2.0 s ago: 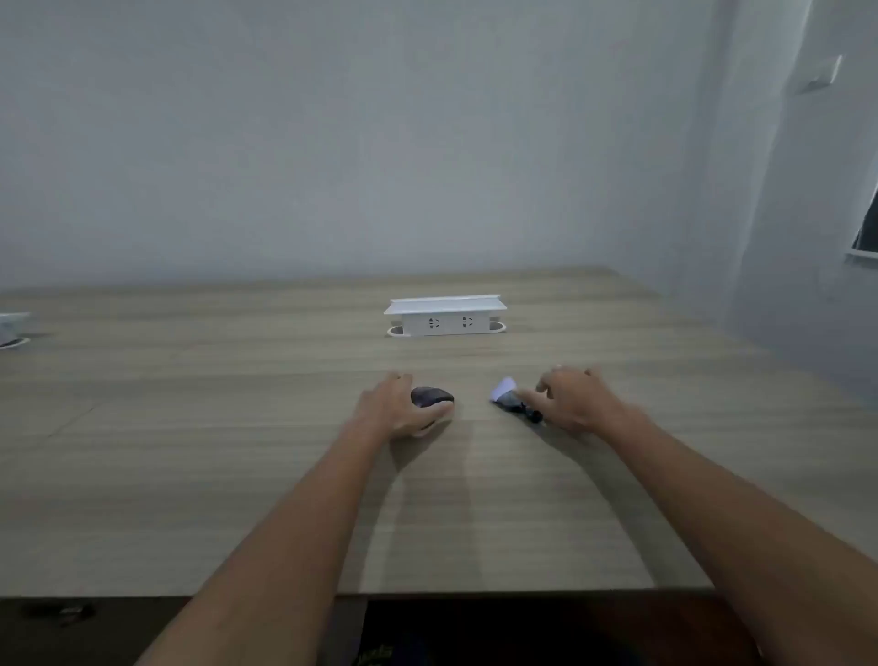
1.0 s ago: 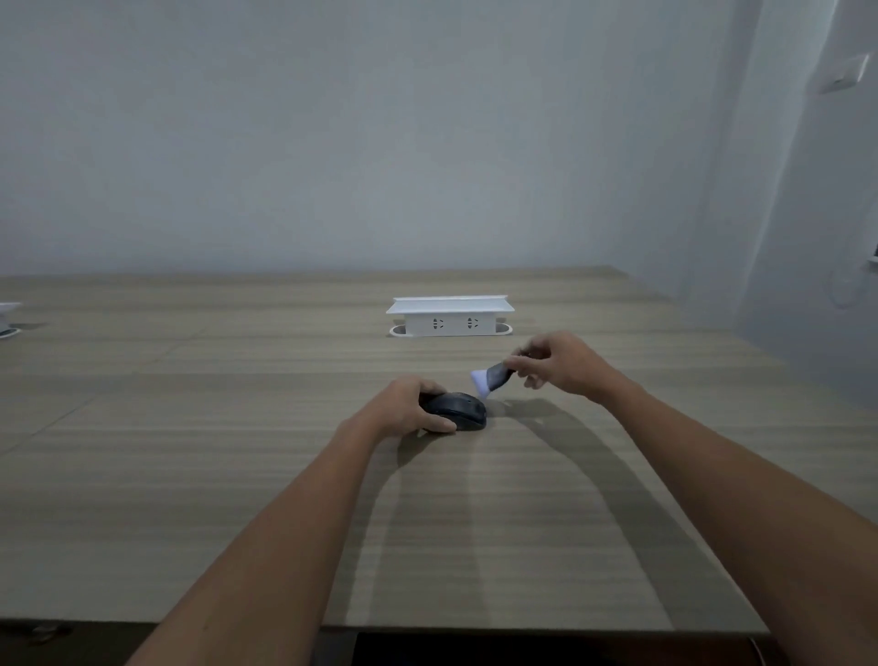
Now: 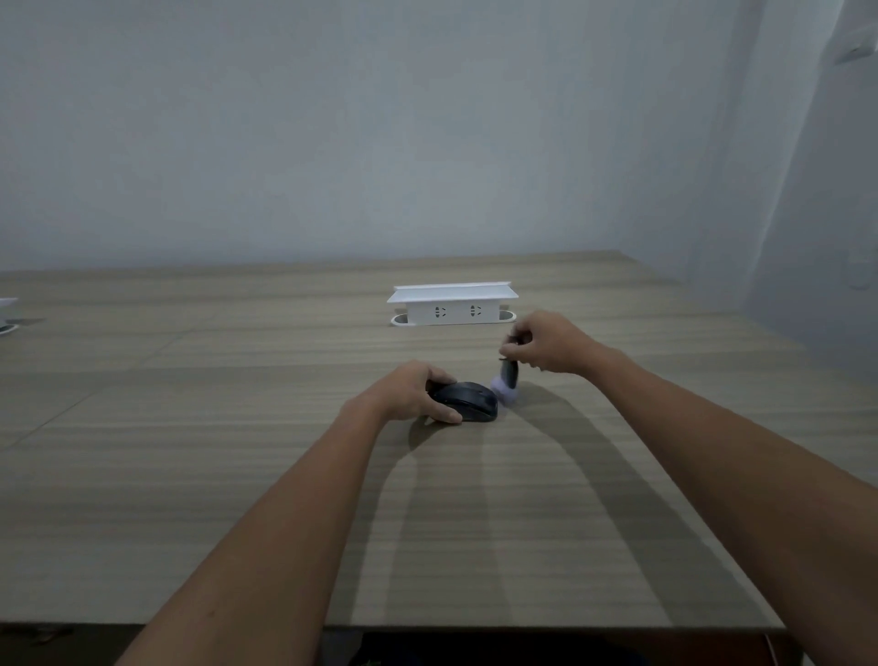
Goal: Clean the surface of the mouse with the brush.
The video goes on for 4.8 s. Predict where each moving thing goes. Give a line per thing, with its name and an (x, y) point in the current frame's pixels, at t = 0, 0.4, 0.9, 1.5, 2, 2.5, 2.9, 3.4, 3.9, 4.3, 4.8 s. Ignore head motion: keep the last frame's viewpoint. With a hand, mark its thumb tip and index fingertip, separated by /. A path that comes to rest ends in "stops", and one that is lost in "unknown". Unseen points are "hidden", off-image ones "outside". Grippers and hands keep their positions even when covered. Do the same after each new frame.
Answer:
left hand: (459, 421)/(460, 394) (461, 420)/(461, 395) (467, 419)/(459, 400) (472, 419)/(458, 401) (474, 417)/(456, 402) (475, 415)/(455, 402) (476, 417)/(456, 403) (475, 417)/(455, 403) (474, 416)/(459, 401) (476, 415)/(459, 400) (464, 395)/(459, 402)
right hand: (506, 349)/(510, 355) (498, 342)/(505, 350) (505, 352)/(511, 359) (509, 358)/(515, 364) (500, 359)/(511, 366) (498, 356)/(509, 363) (507, 366)/(512, 372) (501, 353)/(507, 361) (508, 352)/(509, 360) (513, 363)/(515, 370) (514, 356)/(516, 372)

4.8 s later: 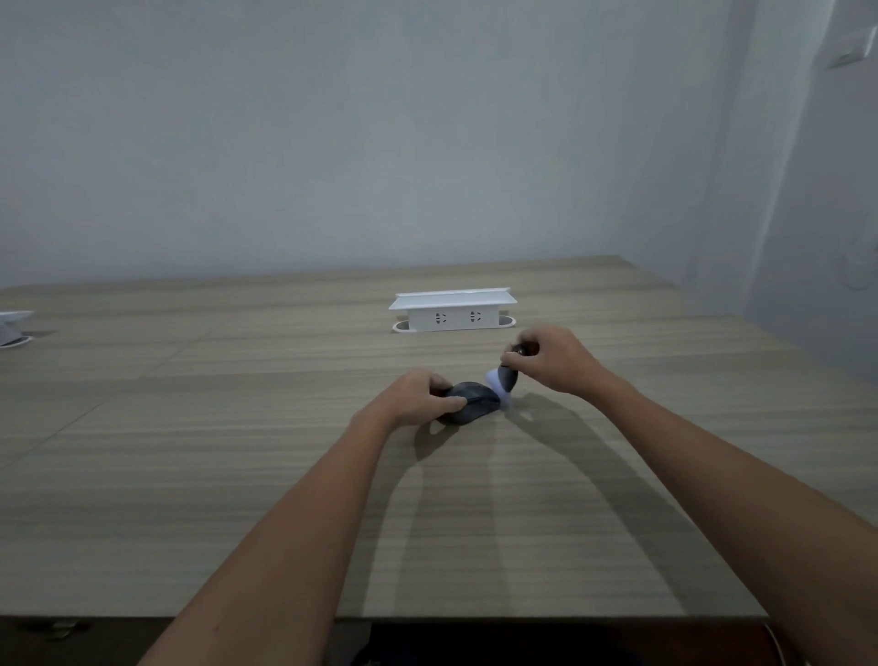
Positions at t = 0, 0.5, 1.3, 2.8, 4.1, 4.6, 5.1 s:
dark-handled brush with pale bristles: (509, 372) (516, 379) (499, 389) (494, 383) (509, 381) (485, 396) (499, 370)
left hand: (464, 399)/(460, 406) (468, 390)/(461, 402) (460, 384)/(456, 398) stops
right hand: (511, 360)/(513, 375) (514, 367)/(515, 377) (500, 375)/(508, 383) (493, 363)/(501, 372) (506, 364)/(506, 371) (483, 380)/(488, 385) (498, 351)/(499, 358)

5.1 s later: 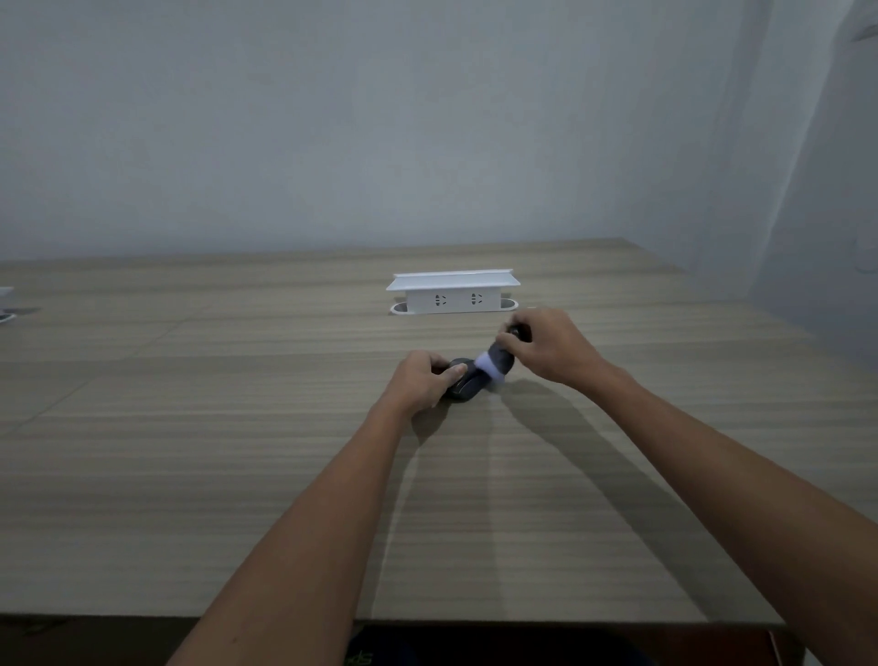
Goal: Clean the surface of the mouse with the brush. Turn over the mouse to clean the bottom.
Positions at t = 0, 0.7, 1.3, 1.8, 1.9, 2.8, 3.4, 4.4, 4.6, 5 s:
black computer mouse: (465, 380) (467, 381) (468, 384) (469, 384) (469, 385) (468, 389) (481, 392) stops
dark-handled brush with pale bristles: (502, 354) (515, 356) (501, 347) (512, 348) (493, 339) (516, 367) (509, 351) (513, 359) (510, 354) (520, 361)
left hand: (461, 366)/(459, 374) (462, 368)/(460, 375) (461, 372)/(465, 374) (461, 374)/(465, 371) (458, 374)/(465, 372) (463, 353)/(453, 394) (448, 382)/(441, 373) (475, 411)/(478, 380) stops
right hand: (501, 334)/(503, 341) (518, 341)/(519, 349) (501, 332)/(504, 339) (503, 329)/(508, 334) (494, 324)/(499, 331) (520, 346)/(529, 358) (509, 337)/(510, 344) (512, 343)/(521, 353) (510, 338)/(516, 348) (516, 345)/(524, 353)

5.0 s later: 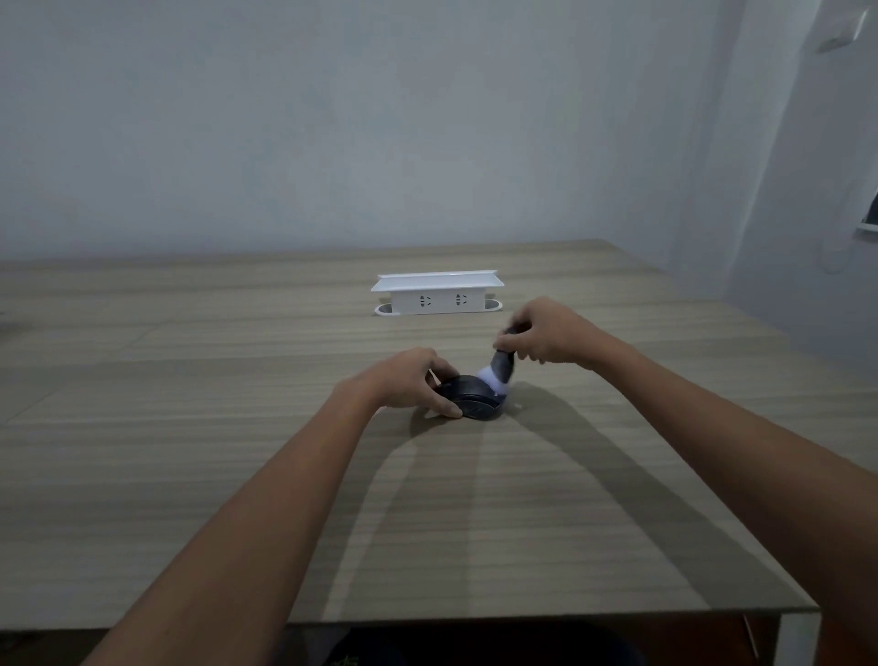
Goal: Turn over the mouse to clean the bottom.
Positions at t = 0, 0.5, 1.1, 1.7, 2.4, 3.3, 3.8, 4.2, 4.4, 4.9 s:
dark-handled brush with pale bristles: (503, 361) (494, 364) (476, 379) (494, 366) (509, 367) (518, 381) (530, 374) (514, 373) (513, 367) (511, 388)
left hand: (460, 413)/(462, 385) (456, 414)/(462, 380) (452, 414)/(462, 383) (455, 413)/(463, 378) (453, 413)/(460, 376) (454, 414)/(462, 379) (453, 412)/(460, 377) (459, 414)/(454, 383) (467, 414)/(451, 379) (460, 376)/(474, 372)
right hand: (500, 345)/(508, 353) (495, 347)/(495, 353) (471, 360)/(469, 362) (489, 348)/(490, 353) (507, 349)/(504, 354) (530, 379)/(527, 372) (531, 370)/(532, 367) (521, 367)/(519, 365) (516, 358)/(513, 354) (513, 380)/(510, 377)

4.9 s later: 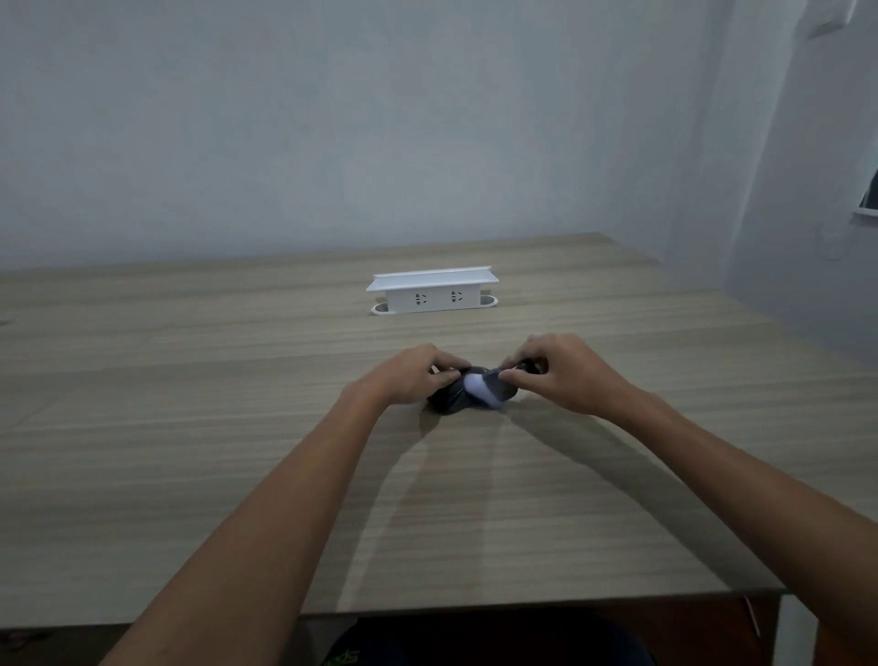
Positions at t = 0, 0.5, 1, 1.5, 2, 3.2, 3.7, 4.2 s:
dark-handled brush with pale bristles: (502, 382) (503, 376) (502, 381) (481, 385) (510, 365) (502, 369) (481, 357) (503, 353)
right hand: (505, 374)/(502, 372) (499, 373)/(501, 369) (498, 374)/(497, 372) (477, 377)/(479, 373) (501, 356)/(503, 354) (492, 363)/(497, 361) (481, 347)/(485, 351) (496, 342)/(504, 352)

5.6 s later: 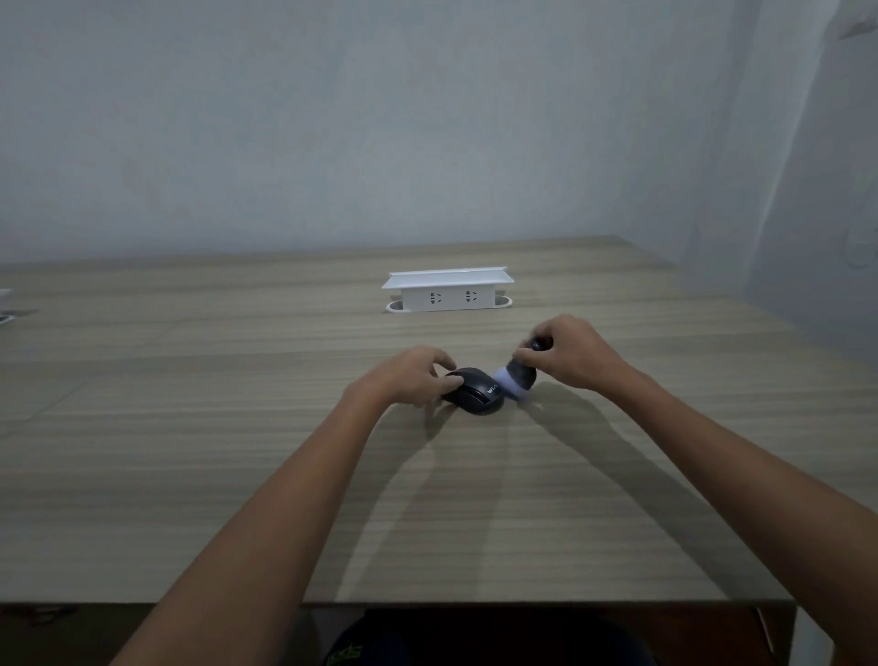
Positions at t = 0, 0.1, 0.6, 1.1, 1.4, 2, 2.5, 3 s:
black computer mouse: (473, 390) (474, 390) (478, 387) (473, 390) (474, 391) (473, 389) (468, 386) (455, 383)
left hand: (459, 376)/(454, 367) (459, 372)/(458, 370) (459, 364)/(467, 365) (470, 364)/(472, 366) (472, 366)/(474, 371) (470, 369)/(475, 374) (457, 364)/(468, 362) (440, 364)/(452, 363)
right hand: (521, 351)/(522, 361) (512, 346)/(518, 355) (524, 354)/(524, 360) (522, 350)/(523, 358) (516, 343)/(520, 350) (517, 355)/(517, 359) (527, 353)/(531, 364) (547, 367)/(556, 391)

